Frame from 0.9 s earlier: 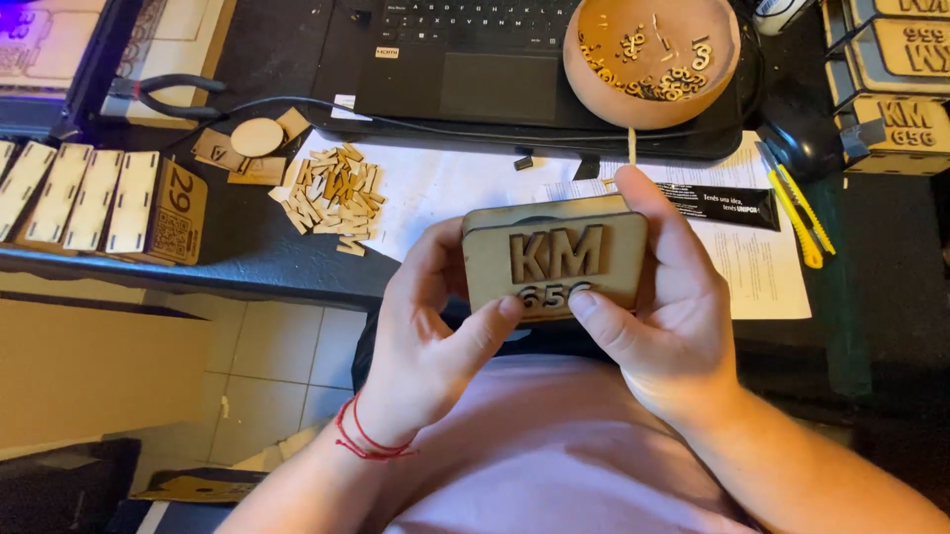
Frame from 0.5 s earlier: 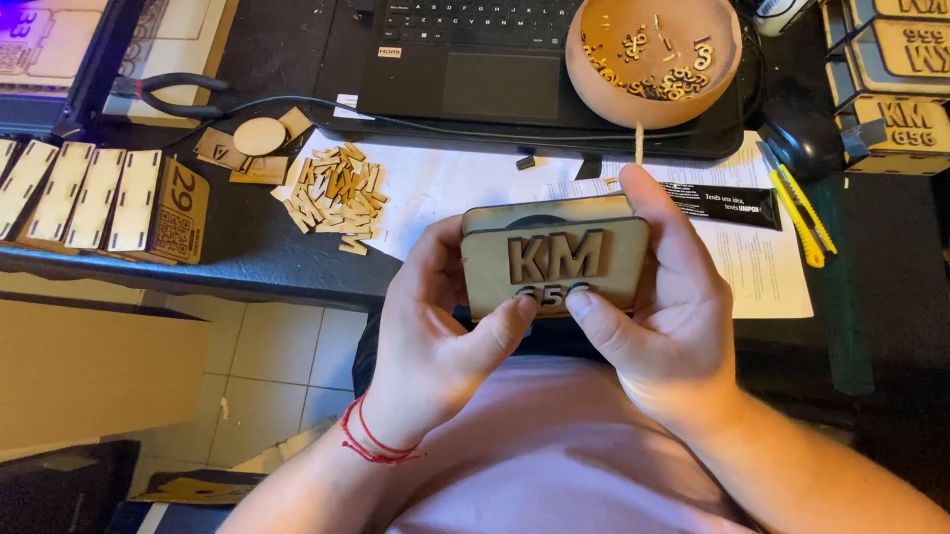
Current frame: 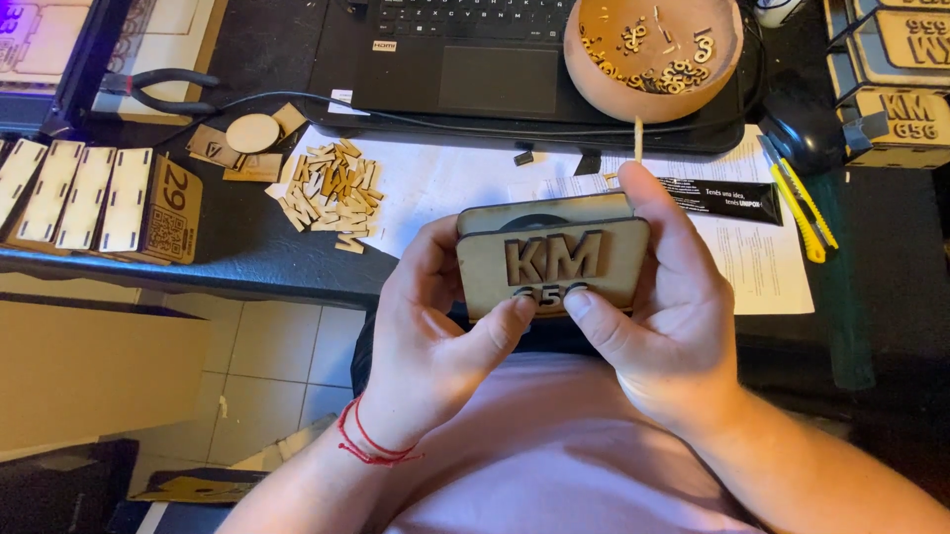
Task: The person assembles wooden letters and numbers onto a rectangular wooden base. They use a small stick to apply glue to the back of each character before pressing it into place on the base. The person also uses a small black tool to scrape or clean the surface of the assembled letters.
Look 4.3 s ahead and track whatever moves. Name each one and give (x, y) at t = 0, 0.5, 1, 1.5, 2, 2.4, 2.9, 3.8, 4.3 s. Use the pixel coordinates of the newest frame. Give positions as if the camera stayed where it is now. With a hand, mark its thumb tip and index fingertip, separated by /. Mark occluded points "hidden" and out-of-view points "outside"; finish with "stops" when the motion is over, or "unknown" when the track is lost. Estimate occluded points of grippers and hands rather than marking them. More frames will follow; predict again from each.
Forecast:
wooden KM 656 holder: (551, 260) (546, 267) (547, 269) (553, 214) (559, 207) (565, 218) (557, 242) (568, 264) (535, 280)
thin wooden glue stick: (638, 142) (649, 153) (645, 155) (635, 120) (677, 112) (673, 134) (649, 144) (672, 173) (623, 184)
left hand: (525, 300)/(494, 226) (548, 311)/(492, 228) (546, 308)/(493, 230) (534, 282)/(488, 163) (537, 276)/(516, 178) (536, 279)/(522, 188) (488, 225)/(507, 225) (509, 302)/(524, 246) (548, 307)/(513, 217)
right hand: (578, 300)/(631, 179) (580, 309)/(640, 191) (578, 307)/(635, 193) (638, 214)/(623, 139) (630, 209)/(641, 142) (651, 201)/(650, 177) (622, 222)/(628, 198) (656, 219)/(654, 209) (615, 238)/(610, 223)

